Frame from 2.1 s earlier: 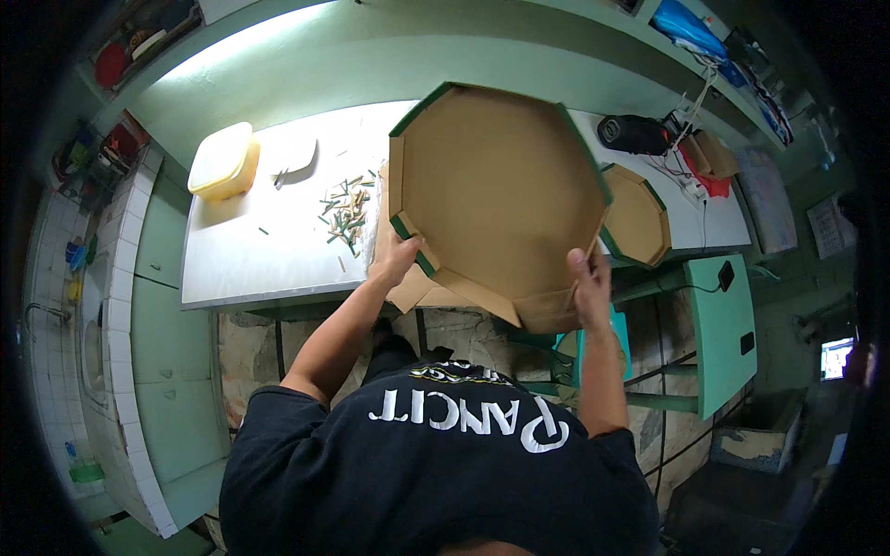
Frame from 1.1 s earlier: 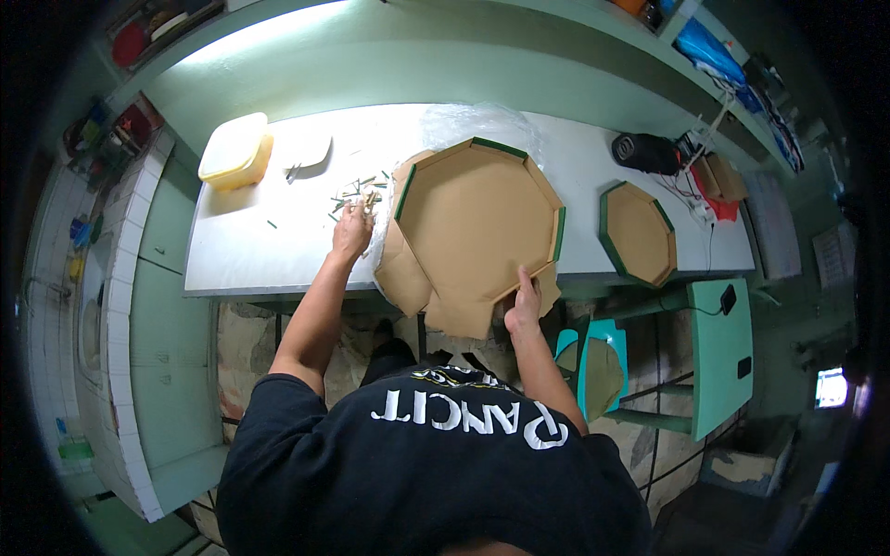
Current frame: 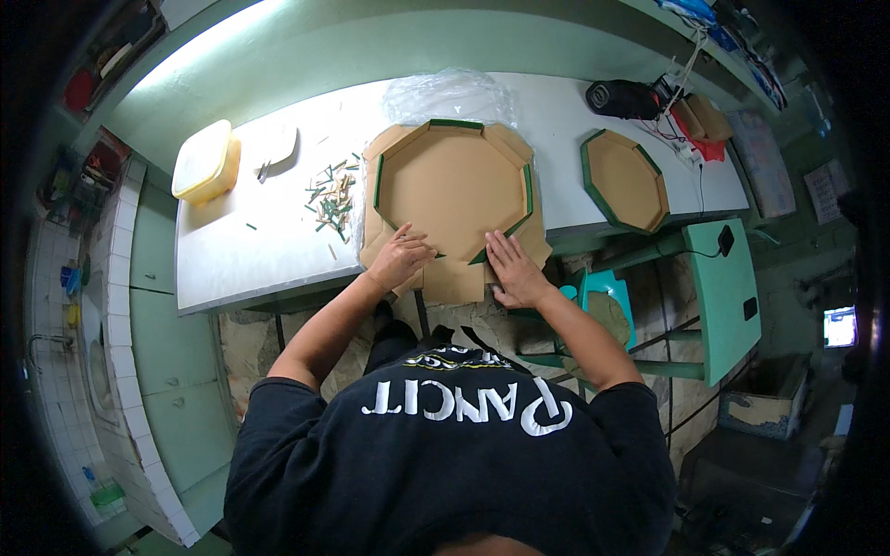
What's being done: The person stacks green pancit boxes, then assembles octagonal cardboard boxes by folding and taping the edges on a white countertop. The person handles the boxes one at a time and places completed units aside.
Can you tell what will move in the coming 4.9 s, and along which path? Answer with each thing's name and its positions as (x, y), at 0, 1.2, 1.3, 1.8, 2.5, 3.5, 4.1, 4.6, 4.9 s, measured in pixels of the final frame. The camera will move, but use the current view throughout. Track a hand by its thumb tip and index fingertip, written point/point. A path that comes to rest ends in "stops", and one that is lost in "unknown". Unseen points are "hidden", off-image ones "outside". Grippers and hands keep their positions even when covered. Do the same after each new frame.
green-edged octagonal cardboard box: (453, 192) (455, 176) (457, 168) (458, 160) (499, 191) (636, 183) stops
green-edged octagonal cardboard box: (381, 145) (381, 145) (381, 145) (381, 145) (381, 145) (453, 200) (454, 188) (481, 129) (454, 107)
left hand: (431, 262)/(431, 254) (431, 254)/(427, 242) (431, 247)/(425, 235) (395, 218)/(393, 206) (387, 208)/(412, 206) (382, 205)/(374, 195) (364, 176)/(362, 177) (394, 140)/(393, 132) (389, 118)/(353, 100)
right hand: (499, 284)/(492, 245) (478, 261)/(477, 255) (479, 258)/(478, 252) (536, 217)/(594, 186) (591, 212)/(578, 212) (532, 206)/(536, 203) (537, 188)/(546, 185) (567, 143)/(600, 127) (573, 132)/(641, 108)

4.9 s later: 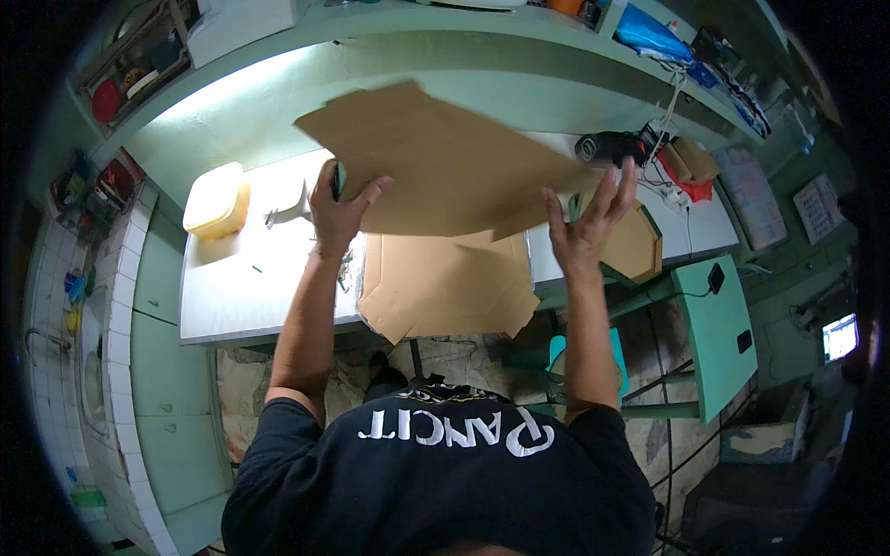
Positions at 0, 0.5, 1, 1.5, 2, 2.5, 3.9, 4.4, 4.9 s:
green-edged octagonal cardboard box: (445, 170) (473, 199) (441, 239) (437, 245) (440, 245) (441, 246) (442, 239) (438, 197) (465, 232)
left hand: (387, 179)/(356, 160) (355, 202)/(363, 183) (400, 257)/(377, 250) (423, 302)/(422, 299) (410, 308)/(413, 298) (420, 301)/(419, 297) (427, 307)/(427, 294) (412, 277)/(412, 271) (404, 273)/(398, 254)
right hand: (549, 190)/(607, 163) (576, 198)/(582, 185) (501, 246)/(494, 224) (483, 295)/(482, 292) (483, 290)/(482, 288) (480, 327)/(478, 287) (469, 312)/(466, 304) (441, 307)/(441, 282) (557, 264)/(555, 252)

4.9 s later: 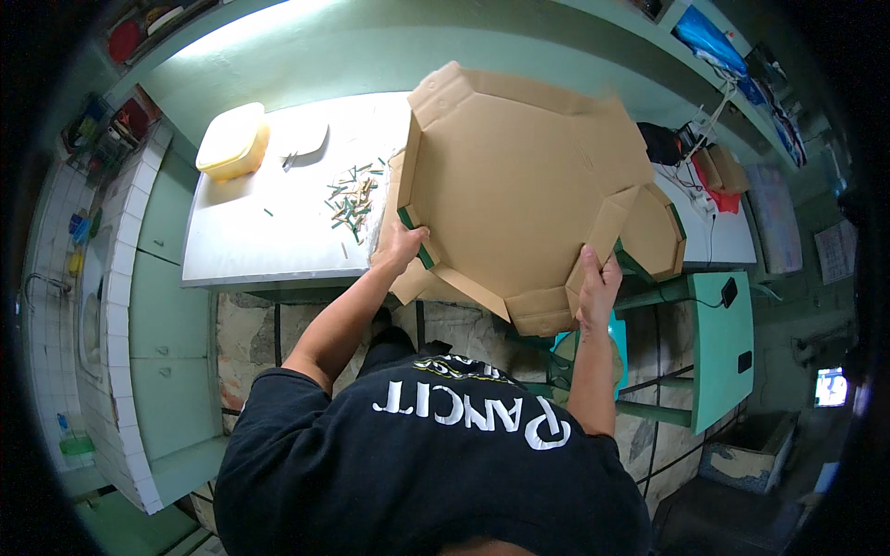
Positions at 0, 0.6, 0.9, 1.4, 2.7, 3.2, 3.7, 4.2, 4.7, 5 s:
green-edged octagonal cardboard box: (517, 197) (478, 209) (471, 214) (471, 210) (471, 208) (492, 153) (513, 194) (520, 204) (482, 213) (482, 215)
left hand: (424, 231)/(420, 211) (371, 203)/(366, 193) (418, 252)/(430, 239) (436, 269)/(438, 262) (448, 272)/(447, 261) (445, 241)/(445, 242) (427, 229)/(425, 214) (437, 220)/(433, 212) (373, 210)/(367, 186) (442, 270)/(446, 258)
right hand: (587, 247)/(587, 234) (527, 249)/(531, 243) (538, 268)/(535, 253) (505, 267)/(497, 259) (488, 274)/(492, 262) (474, 258)/(475, 250) (585, 250)/(584, 239) (583, 255)/(582, 249) (518, 268)/(514, 268) (531, 277)/(532, 265)

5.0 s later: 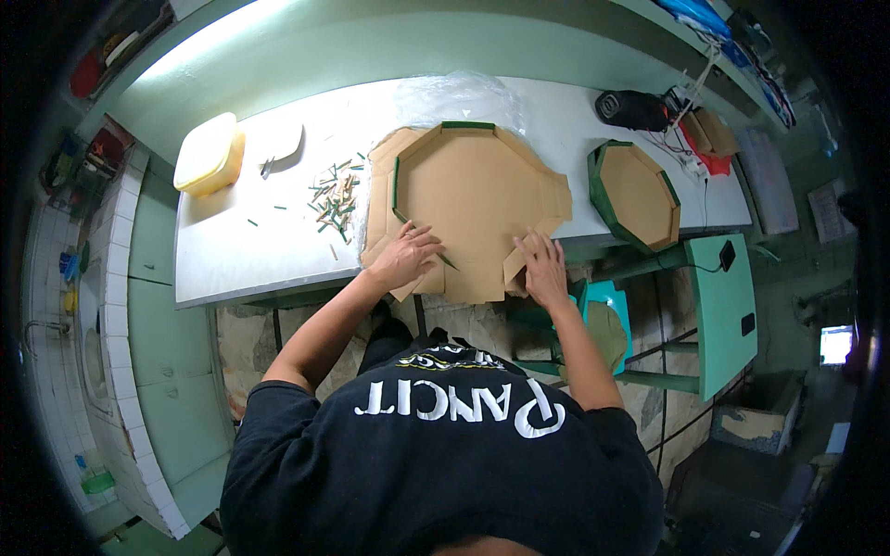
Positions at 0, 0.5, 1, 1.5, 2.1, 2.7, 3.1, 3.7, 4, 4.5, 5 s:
green-edged octagonal cardboard box: (470, 200) (461, 195) (460, 196) (459, 193) (458, 193) (464, 139) (498, 188) (504, 196) (483, 200) (459, 214) (467, 204)
left hand: (434, 262)/(437, 249) (428, 257)/(425, 249) (428, 266)/(431, 253) (429, 260)/(425, 249) (434, 263)/(433, 249) (419, 219)/(422, 218) (418, 220)/(418, 208) (413, 198)/(419, 200) (389, 200)/(398, 199) (368, 200)/(375, 203) (423, 266)/(432, 247)
right hand: (526, 259)/(526, 247) (490, 252)/(491, 247) (496, 290)/(491, 248) (486, 262)/(490, 248) (480, 269)/(482, 257) (458, 258)/(457, 234) (574, 238)/(590, 208) (585, 224)/(583, 219) (553, 229)/(549, 227) (521, 238)/(515, 230) (516, 264)/(508, 244)

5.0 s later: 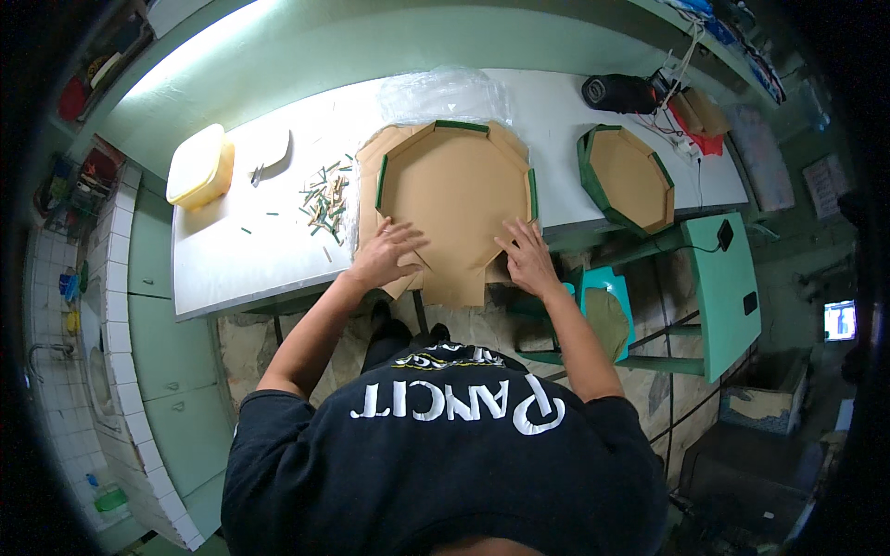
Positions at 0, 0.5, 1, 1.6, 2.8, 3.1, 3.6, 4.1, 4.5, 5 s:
green-edged octagonal cardboard box: (456, 197) (456, 196) (451, 194) (451, 195) (458, 152) (438, 157) (479, 183) (644, 172) stops
green-edged octagonal cardboard box blank: (380, 146) (380, 146) (380, 146) (380, 146) (380, 146) (380, 146) (380, 146) (380, 146) (380, 146) (448, 197)
left hand: (416, 262)/(424, 242) (428, 260)/(426, 256) (425, 277)/(429, 259) (428, 267)/(426, 250) (391, 208)/(385, 194) (393, 202)/(389, 197) (385, 196)/(396, 191) (314, 204)/(310, 203) (367, 200)/(358, 189) (359, 190)/(349, 187)
right hand: (509, 254)/(500, 235) (493, 262)/(487, 244) (484, 272)/(491, 244) (461, 270)/(470, 258) (537, 199)/(533, 186) (511, 215)/(516, 199) (557, 216)/(558, 212) (660, 214)/(660, 231) (559, 182)/(560, 181) (527, 186)/(535, 186)

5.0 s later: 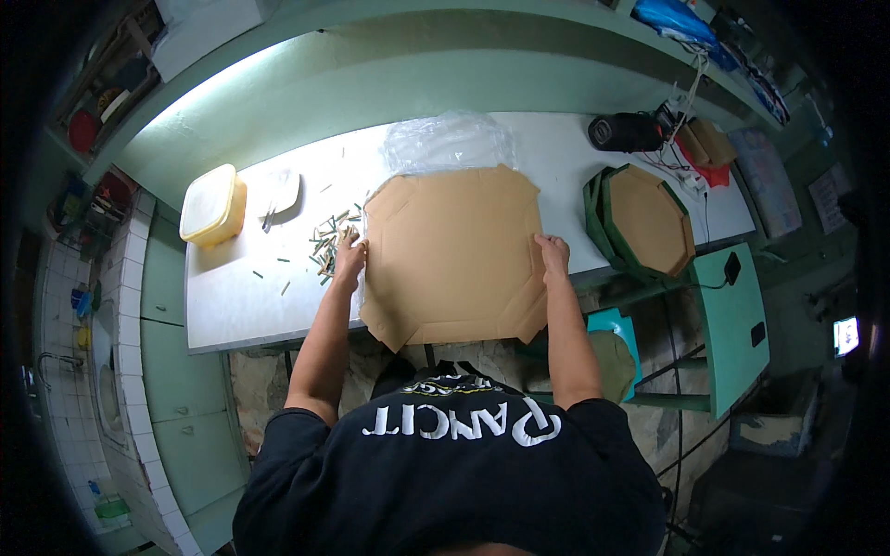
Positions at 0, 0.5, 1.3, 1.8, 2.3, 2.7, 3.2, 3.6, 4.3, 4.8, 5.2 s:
green-edged octagonal cardboard box blank: (453, 254) (473, 220) (461, 200) (459, 213) (449, 248) (453, 245) (453, 246) (450, 241) (454, 240) (460, 186) (482, 198)
left hand: (368, 241)/(358, 236) (385, 220)/(389, 212) (330, 178)/(314, 151) (397, 225)/(383, 212) (420, 311)/(422, 295) (435, 309)/(432, 304) (430, 325)/(437, 304) (431, 302)/(432, 295) (439, 313)/(441, 299) (427, 274)/(429, 272) (403, 271)/(400, 252)
right hand: (533, 237)/(541, 235) (565, 213)/(577, 199) (586, 199)/(582, 182) (523, 206)/(536, 172) (504, 298)/(496, 288) (494, 303)/(486, 290) (493, 338)/(489, 292) (488, 300)/(491, 286) (486, 311)/(481, 301) (462, 296)/(460, 290) (546, 279)/(609, 238)

